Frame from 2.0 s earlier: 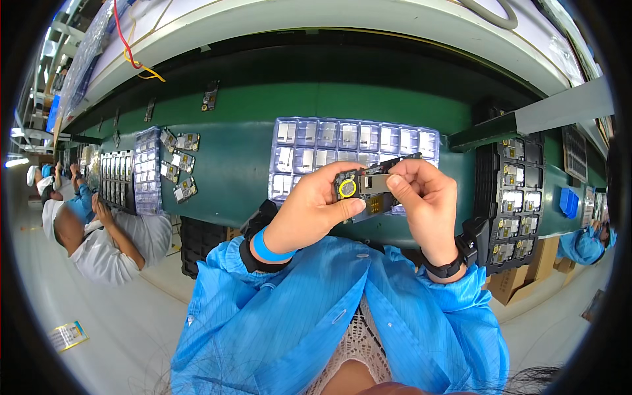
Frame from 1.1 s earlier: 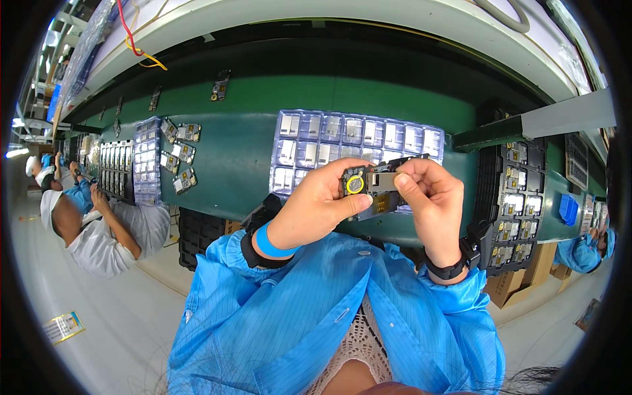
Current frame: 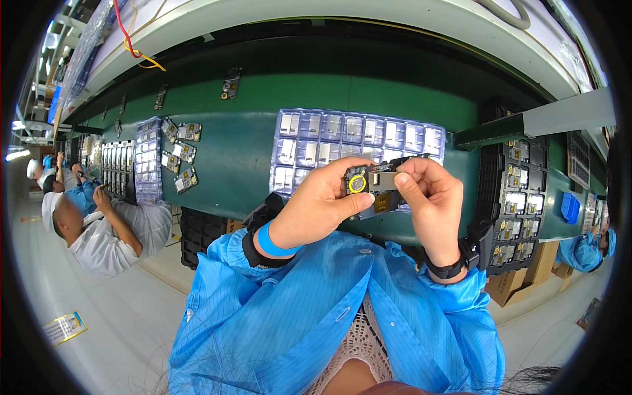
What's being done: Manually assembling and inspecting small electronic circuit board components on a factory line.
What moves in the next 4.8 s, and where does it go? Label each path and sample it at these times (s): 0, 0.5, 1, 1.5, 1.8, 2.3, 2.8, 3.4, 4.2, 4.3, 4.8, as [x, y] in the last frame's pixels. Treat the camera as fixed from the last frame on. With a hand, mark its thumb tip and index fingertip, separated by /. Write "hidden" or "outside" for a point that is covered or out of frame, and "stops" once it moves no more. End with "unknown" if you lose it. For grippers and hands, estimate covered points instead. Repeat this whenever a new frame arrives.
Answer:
circuit board with yellow ring: [381, 185] [393, 179] [408, 187] [406, 187] [410, 188] [451, 196] [491, 198] [534, 181] hidden hidden hidden
circuit board with yellow ring: [231, 84] [231, 84] [231, 84] [231, 84] [231, 84] [231, 84] [231, 84] [231, 84] [231, 84] [231, 84] [278, 73]
small metal shield cover: [383, 181] [382, 183] [386, 182] [386, 184] [391, 175] [420, 187] [455, 184] [529, 178] hidden hidden hidden
right hand: [401, 178]/[400, 174] [401, 182]/[408, 177] [410, 178]/[441, 155] [402, 181]/[419, 171] [409, 182]/[419, 167] [435, 193]/[448, 180] [479, 204]/[480, 193] [541, 190]/[543, 186] [530, 189]/[534, 180] [531, 184]/[538, 180] [518, 206]/[532, 196]

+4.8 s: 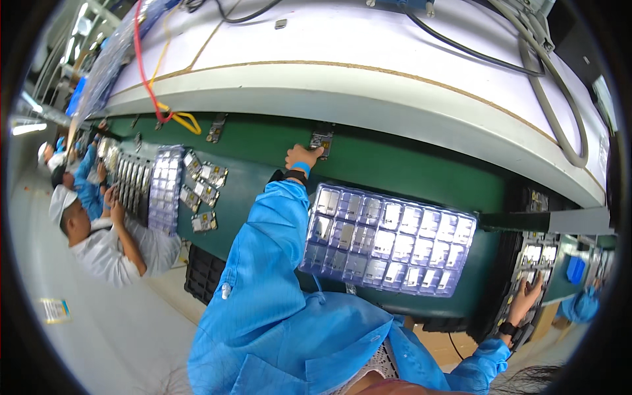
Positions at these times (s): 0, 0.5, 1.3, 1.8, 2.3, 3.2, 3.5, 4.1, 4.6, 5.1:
circuit board with yellow ring: [322, 140] [321, 145] [270, 220] [376, 287] [402, 293] [403, 289] [404, 290] [410, 289] [416, 293] [414, 302]
small metal shield cover: hidden hidden [350, 231] [390, 291] [402, 289] [405, 286] [406, 287] [406, 291] [410, 295] [409, 298]
left hand: [322, 154]/[303, 153] [311, 156]/[304, 150] [241, 242]/[245, 219] [351, 295]/[360, 266] [384, 305]/[393, 277] [387, 301]/[397, 273] [387, 301]/[397, 274] [395, 294]/[396, 279] [397, 299]/[399, 284] [399, 303]/[401, 287]
right hand: [527, 282]/[542, 274] [473, 262]/[487, 244] [353, 239]/[355, 227] [406, 295]/[411, 279] [417, 292]/[420, 285] [422, 286]/[423, 282] [422, 287]/[423, 283] [421, 294]/[428, 289] [423, 297]/[435, 291] [425, 299]/[441, 293]

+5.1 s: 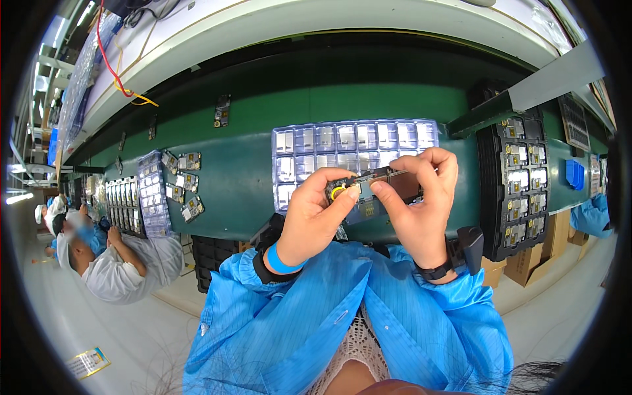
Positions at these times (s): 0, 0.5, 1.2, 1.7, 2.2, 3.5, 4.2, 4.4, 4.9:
circuit board with yellow ring: [373, 193] [373, 192] [386, 191] [419, 187] [460, 172] [522, 136] hidden hidden hidden
circuit board with yellow ring: [222, 112] [222, 112] [222, 112] [222, 112] [222, 112] [222, 112] [222, 112] [222, 112] [254, 79]
small metal shield cover: [366, 189] [369, 191] [381, 186] [418, 181] [460, 167] [523, 131] hidden hidden hidden
left hand: [357, 195]/[355, 181] [359, 198]/[357, 182] [371, 189]/[370, 178] [409, 186]/[406, 173] [432, 167]/[432, 158] [258, 149]/[260, 146] [223, 146]/[225, 144] [232, 131]/[231, 132] [282, 120]/[261, 120]
right hand: [385, 187]/[398, 174] [389, 187]/[398, 177] [399, 184]/[411, 172] [432, 186]/[440, 174] [489, 178]/[486, 169] [534, 140]/[538, 135] [525, 134]/[532, 127] [530, 142]/[543, 137] [480, 168]/[498, 151]

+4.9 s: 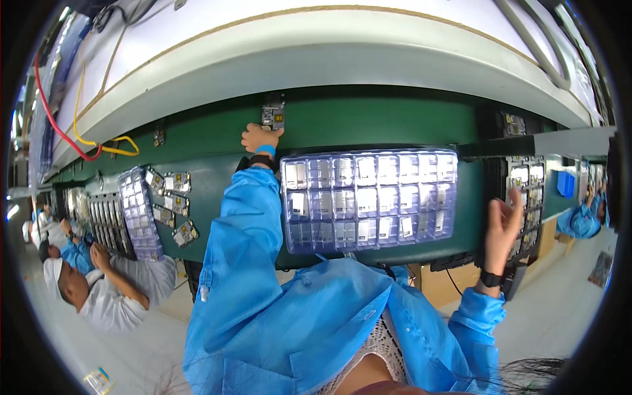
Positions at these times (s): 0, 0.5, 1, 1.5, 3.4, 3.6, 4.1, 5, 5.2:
circuit board with yellow ring: [273, 113] [230, 150] [213, 221] [294, 253] [433, 253] [432, 253] [443, 254] [448, 260] [447, 259]
small metal shield cover: hidden hidden hidden [339, 202] [426, 243] [425, 243] [431, 249] stops
left hand: [280, 133]/[256, 132] [221, 166]/[221, 157] [198, 234]/[199, 214] [249, 254]/[246, 230] [411, 262]/[413, 233] [411, 262]/[413, 233] [419, 252]/[414, 242] [424, 259]/[419, 245] [423, 259]/[419, 245]
right hand: [496, 205]/[513, 189] [315, 211]/[313, 203] [307, 206]/[301, 198] [351, 205]/[349, 201] [442, 240]/[442, 233] [442, 240]/[442, 233] [446, 247]/[452, 238] [446, 244]/[458, 227] [444, 244]/[458, 228]

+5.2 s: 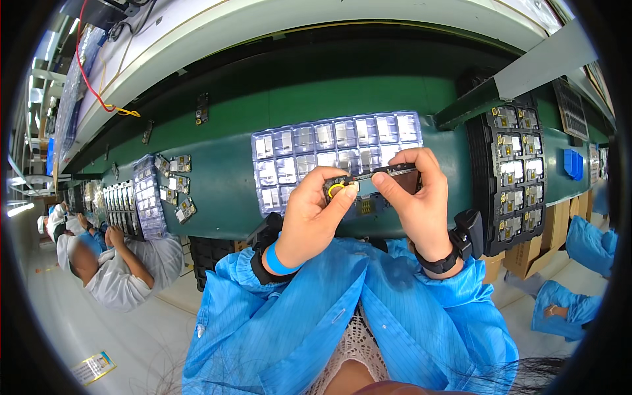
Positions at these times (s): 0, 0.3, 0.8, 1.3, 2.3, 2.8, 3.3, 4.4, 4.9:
circuit board with yellow ring: [370, 189] [367, 176] [365, 163] [363, 161] [372, 178] [374, 183] [371, 176] [383, 193] [398, 191]
small metal shield cover: [366, 187] [365, 170] [362, 160] [361, 159] [366, 175] [369, 180] [366, 171] [378, 190] [394, 187]
left hand: [353, 195]/[350, 183] [345, 179]/[342, 167] [348, 172]/[343, 160] [347, 173]/[341, 162] [352, 182]/[350, 168] [353, 186]/[351, 171] [348, 179]/[345, 169] [364, 192]/[362, 182] [380, 192]/[378, 180]
right hand: [379, 182]/[395, 167] [395, 181]/[397, 169] [384, 184]/[385, 166] [380, 178]/[384, 158] [388, 178]/[391, 169] [387, 184]/[398, 173] [389, 181]/[393, 168] [396, 188]/[405, 176] [411, 187]/[420, 176]

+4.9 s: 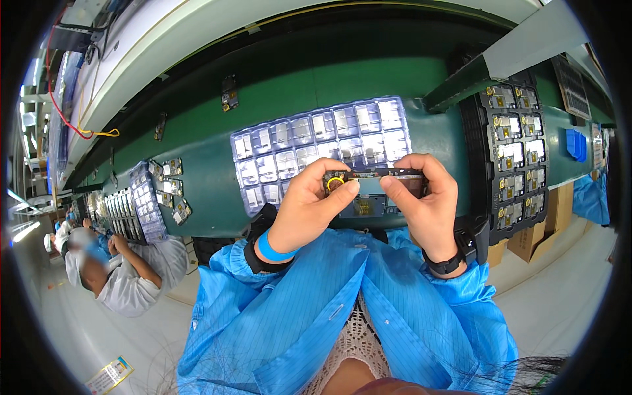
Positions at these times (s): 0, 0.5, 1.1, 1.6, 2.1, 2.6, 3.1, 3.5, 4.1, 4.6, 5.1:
circuit board with yellow ring: [373, 190] [379, 183] [424, 168] [538, 100] [510, 75] [510, 80] [510, 79] [513, 79] [519, 79] [524, 80] [524, 80]
circuit board with yellow ring: [229, 94] [229, 94] [229, 94] [229, 94] [229, 94] [229, 94] [229, 94] [229, 94] [283, 90] [277, 67] [255, 52]
small metal shield cover: [369, 186] [370, 180] [405, 166] [533, 91] [507, 70] hidden hidden hidden hidden hidden hidden
left hand: [354, 191]/[352, 178] [358, 181]/[352, 174] [390, 175]/[385, 163] [342, 150]/[339, 138] [232, 169]/[228, 168] [232, 174]/[229, 174] [226, 186]/[224, 185] [218, 171]/[216, 169] [278, 93]/[265, 102] [285, 82]/[276, 80] [261, 65]/[261, 75]
right hand: [388, 185]/[398, 172] [389, 176]/[400, 164] [426, 172]/[440, 147] [548, 107]/[549, 106] [523, 77]/[524, 74] [515, 76]/[524, 74] [518, 82]/[521, 75] [508, 83]/[509, 76] [506, 186]/[516, 179] [453, 295]/[455, 297] [434, 233]/[434, 240]

